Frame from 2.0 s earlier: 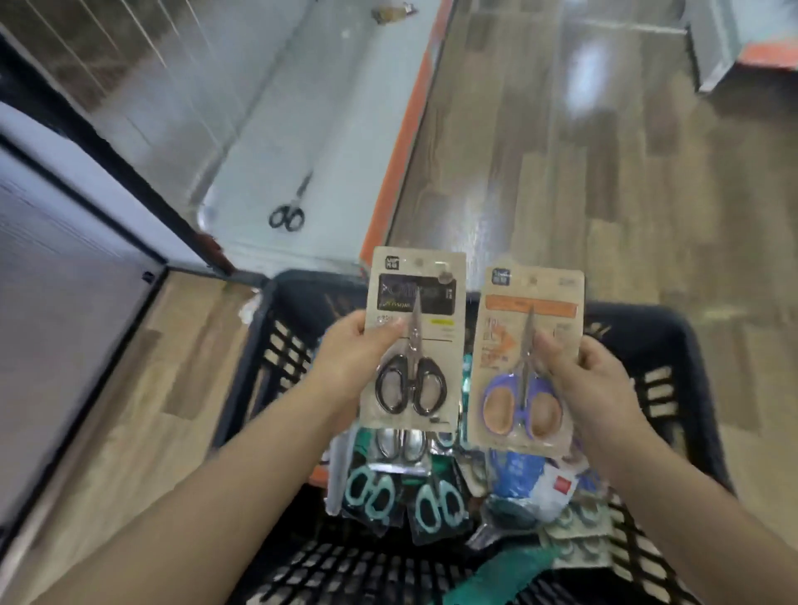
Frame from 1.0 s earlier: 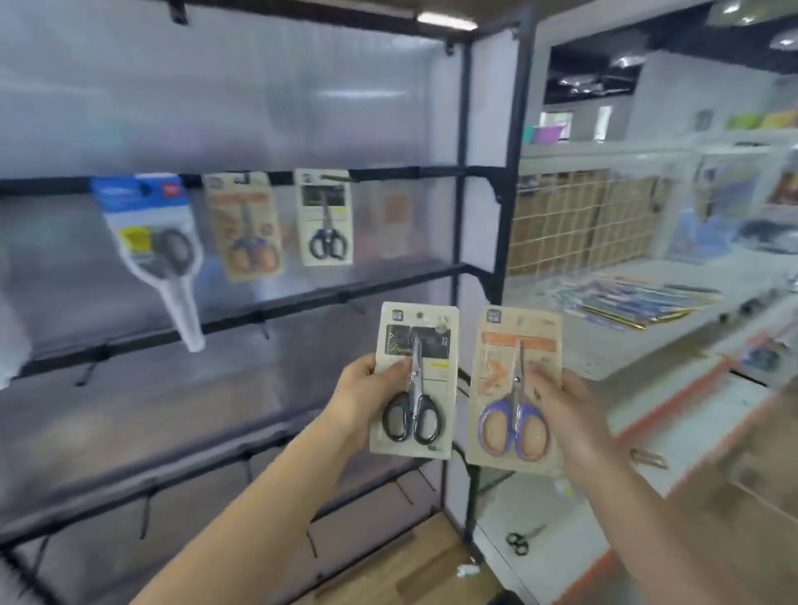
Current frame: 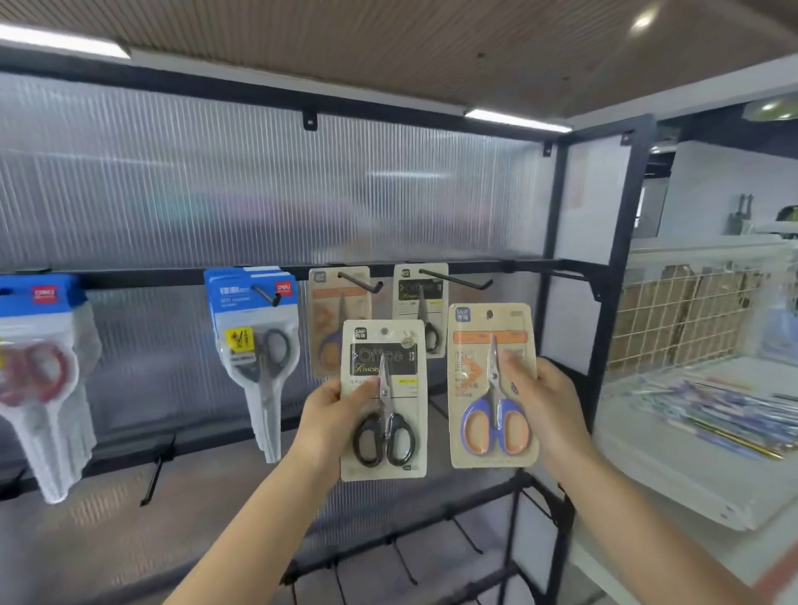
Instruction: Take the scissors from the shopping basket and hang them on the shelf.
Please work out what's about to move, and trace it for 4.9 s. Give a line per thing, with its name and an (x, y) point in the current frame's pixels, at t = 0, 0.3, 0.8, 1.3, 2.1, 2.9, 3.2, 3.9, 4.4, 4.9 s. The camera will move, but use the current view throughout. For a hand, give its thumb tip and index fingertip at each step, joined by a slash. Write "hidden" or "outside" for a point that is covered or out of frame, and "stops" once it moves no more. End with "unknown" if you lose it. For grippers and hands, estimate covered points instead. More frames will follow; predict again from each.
black scissors on cream card: (384, 399) (351, 405) (296, 428) (287, 437) (361, 427) (503, 366) (501, 348) (455, 326) (427, 309) (428, 314)
purple-orange scissors on tan card: (493, 384) (420, 363) (392, 357) (362, 339) (345, 321) stops
left hand: (378, 379)/(383, 385) (342, 386)/(349, 392) (284, 408)/(290, 405) (276, 417)/(279, 416) (350, 410)/(352, 410) (473, 397)/(473, 405) (470, 378)/(472, 383) (433, 343)/(429, 356) (406, 322)/(397, 336) (455, 365)/(439, 335)
right hand: (503, 352)/(492, 358) (431, 329)/(428, 339) (404, 321)/(397, 330) (371, 309)/(367, 320) (392, 330)/(389, 324) (505, 298)/(502, 305) (501, 273)/(501, 275) (460, 269)/(462, 269) (445, 274)/(439, 260) (487, 346)/(491, 323)

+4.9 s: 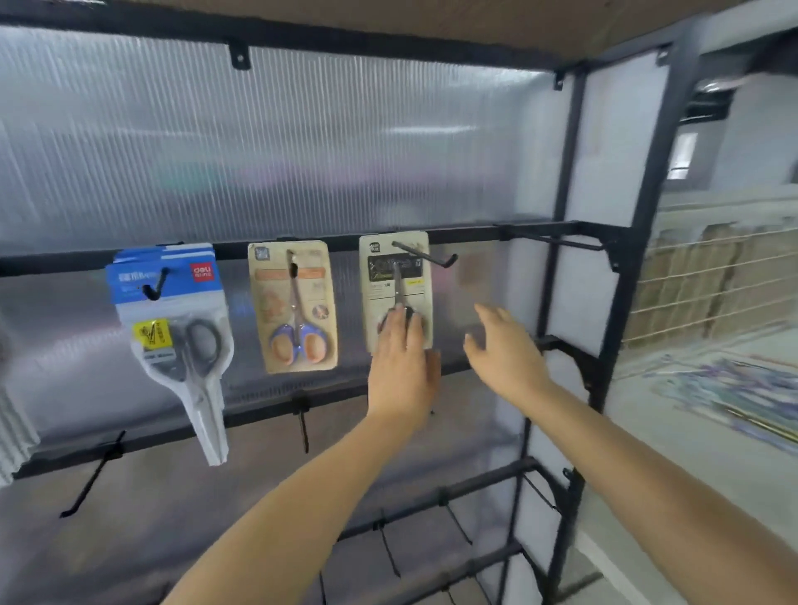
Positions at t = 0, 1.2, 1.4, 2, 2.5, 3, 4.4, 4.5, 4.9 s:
left hand: (428, 354)/(412, 319) outside outside outside outside outside outside outside outside
right hand: (467, 331)/(475, 302) outside outside outside outside outside outside outside outside

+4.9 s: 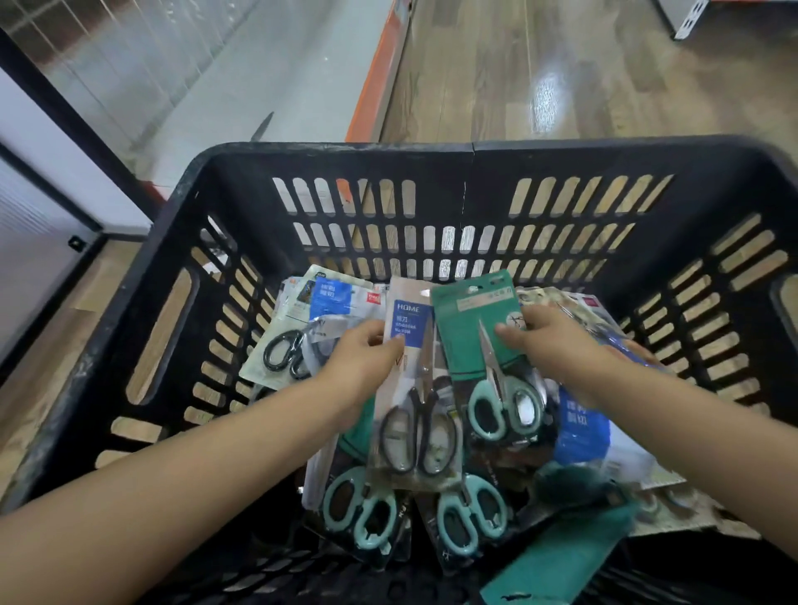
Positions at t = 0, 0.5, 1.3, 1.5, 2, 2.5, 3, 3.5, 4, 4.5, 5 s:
dark gray scissors on white HOME card: (420, 382) (401, 328) (246, 223) hidden hidden hidden hidden hidden hidden hidden hidden
mint scissors on green card: (490, 362) (519, 298) (470, 218) outside hidden hidden hidden hidden hidden hidden hidden
left hand: (402, 337)/(412, 338) (389, 280)/(400, 282) (223, 124)/(233, 119) unknown
right hand: (493, 323)/(487, 329) (529, 257)/(511, 261) (466, 92)/(447, 119) unknown

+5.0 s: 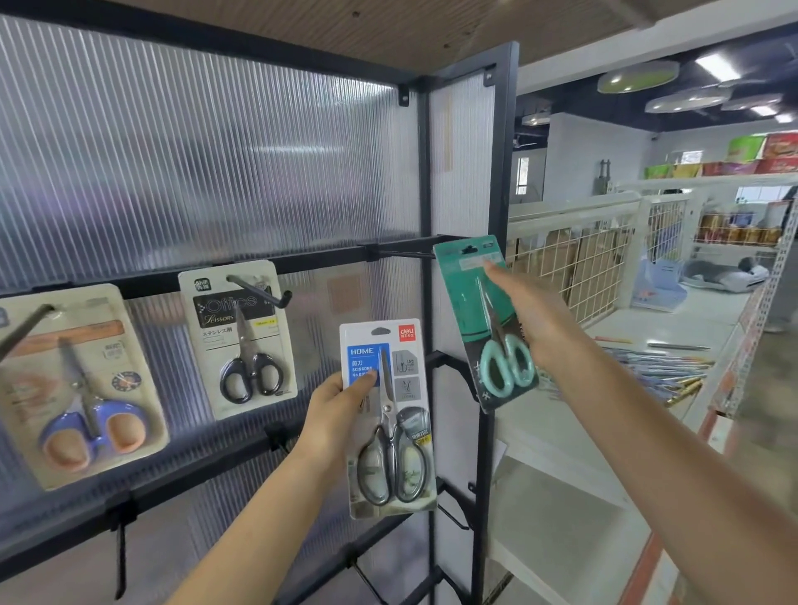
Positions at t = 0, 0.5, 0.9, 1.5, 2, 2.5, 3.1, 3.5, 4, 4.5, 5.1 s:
dark gray scissors on white HOME card: (389, 418) (373, 422) (343, 422) (363, 485) outside hidden hidden hidden outside outside outside
mint scissors on green card: (486, 322) (439, 320) (390, 303) (385, 299) stops
left hand: (373, 377)/(382, 377) (358, 378)/(369, 377) (331, 382)/(342, 378) (347, 438)/(356, 439) outside unknown
right hand: (479, 266)/(473, 286) (444, 273)/(436, 296) (401, 268)/(393, 281) (377, 365)/(375, 359) outside unknown

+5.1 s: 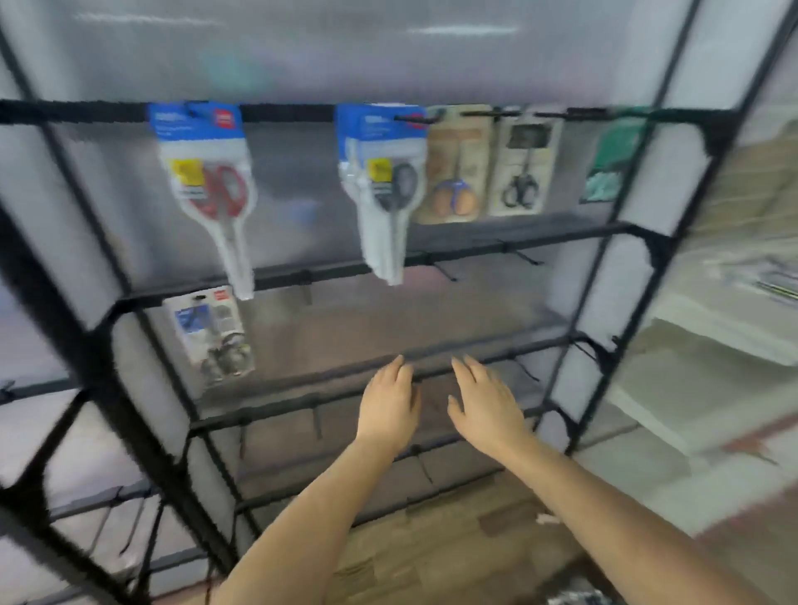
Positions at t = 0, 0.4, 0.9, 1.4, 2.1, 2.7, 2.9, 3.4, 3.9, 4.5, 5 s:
blue scissors on white HOME card: hidden hidden hidden outside outside outside outside outside outside outside (698, 544)
purple-orange scissors on tan card: hidden hidden hidden outside outside outside outside outside outside outside (753, 594)
left hand: (415, 382)/(410, 355) (768, 499)/(746, 466) outside outside outside outside outside outside outside outside (685, 530)/(689, 539)
right hand: (449, 390)/(454, 350) outside outside outside outside outside outside outside outside outside (773, 598)/(763, 603)

